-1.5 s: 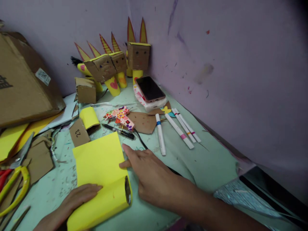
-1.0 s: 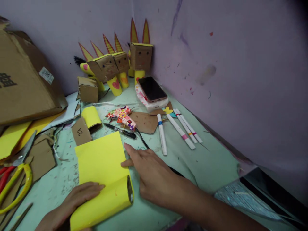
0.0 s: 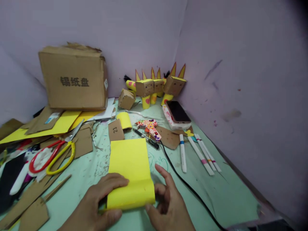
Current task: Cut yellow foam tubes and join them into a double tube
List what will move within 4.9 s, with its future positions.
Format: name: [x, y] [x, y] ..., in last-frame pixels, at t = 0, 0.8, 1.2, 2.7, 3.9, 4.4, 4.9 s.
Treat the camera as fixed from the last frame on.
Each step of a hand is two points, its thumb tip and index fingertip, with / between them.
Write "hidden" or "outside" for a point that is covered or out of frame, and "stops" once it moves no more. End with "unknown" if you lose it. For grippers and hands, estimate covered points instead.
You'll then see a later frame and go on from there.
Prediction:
yellow foam sheet rolled around a cardboard tube: [130, 177] [128, 179] [131, 179] [130, 179] [132, 175] [134, 170] [136, 166]
left hand: [121, 210]/[125, 184] [101, 214]/[100, 202] [113, 212]/[112, 212] [113, 206]/[113, 211] [124, 198]/[133, 185] unknown
right hand: [147, 205]/[156, 167] [143, 198]/[158, 168] [143, 198]/[157, 168] [143, 201]/[157, 168] [153, 199]/[166, 165] [160, 203]/[164, 158] [141, 201]/[145, 152]

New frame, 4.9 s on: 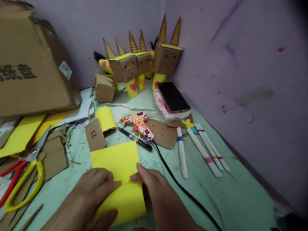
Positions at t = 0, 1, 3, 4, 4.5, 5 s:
yellow foam sheet rolled around a cardboard tube: [121, 186] [122, 196] [130, 188] [122, 197] [124, 196] [120, 199]
left hand: [113, 202]/[122, 185] [102, 230]/[103, 195] unknown
right hand: outside/[132, 163] [139, 220]/[144, 165] [133, 215]/[134, 165] [141, 212]/[144, 167] [139, 207]/[134, 186] [138, 205]/[132, 189]

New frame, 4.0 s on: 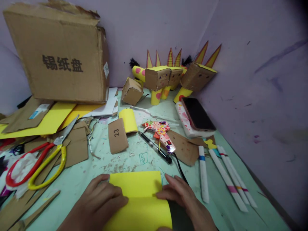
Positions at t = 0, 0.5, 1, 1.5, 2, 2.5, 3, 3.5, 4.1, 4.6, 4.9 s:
yellow foam sheet rolled around a cardboard tube: [139, 204] [139, 204] [137, 205] [136, 205] [136, 207] outside outside outside outside outside outside
left hand: outside/[127, 202] [126, 223]/[129, 196] [122, 224]/[130, 198] [89, 196]/[98, 187] [95, 222]/[105, 200] outside outside/[113, 200] outside outside/[119, 221] outside/[124, 219] outside/[105, 220]
right hand: [159, 227]/[166, 178] [158, 221]/[156, 197] [159, 218]/[156, 199] [174, 215]/[174, 183] [164, 215]/[168, 178] outside/[168, 192] outside/[175, 209] outside/[161, 197] outside/[160, 193] outside/[151, 189] outside/[159, 180]

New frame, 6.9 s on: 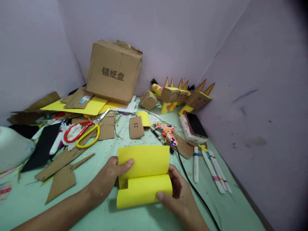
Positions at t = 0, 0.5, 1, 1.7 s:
left hand: [137, 160]/[143, 159] [146, 178]/[153, 161] [146, 181]/[152, 164] [143, 176]/[146, 163]
right hand: [158, 193]/[157, 165] [161, 182]/[159, 168] [161, 183]/[159, 170] [165, 178]/[162, 169]

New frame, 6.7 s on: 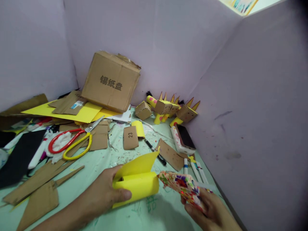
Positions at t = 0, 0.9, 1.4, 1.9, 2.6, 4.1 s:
yellow foam sheet rolled around a cardboard tube: [137, 182] [133, 173] [139, 176] [143, 184] [140, 183] [142, 180]
colorful patterned hot glue gun: [183, 185] [173, 142] [161, 139] stops
left hand: [133, 195]/[138, 172] [133, 182]/[134, 166] [136, 188]/[140, 171] [140, 192]/[140, 175] [134, 186]/[136, 173] [127, 186]/[136, 174]
right hand: [185, 200]/[180, 191] [169, 150]/[173, 152] [166, 184]/[165, 147] [154, 196]/[156, 161] [154, 188]/[159, 160] [156, 188]/[157, 174]

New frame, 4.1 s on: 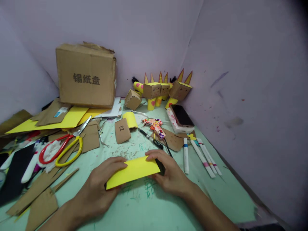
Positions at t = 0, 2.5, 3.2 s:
yellow foam sheet rolled around a cardboard tube: [134, 171] [132, 149] [131, 153]
left hand: [119, 180]/[126, 167] [118, 170]/[117, 171] [116, 165]/[116, 174]
right hand: [151, 175]/[147, 162] [113, 160]/[107, 153] [156, 164]/[152, 156]

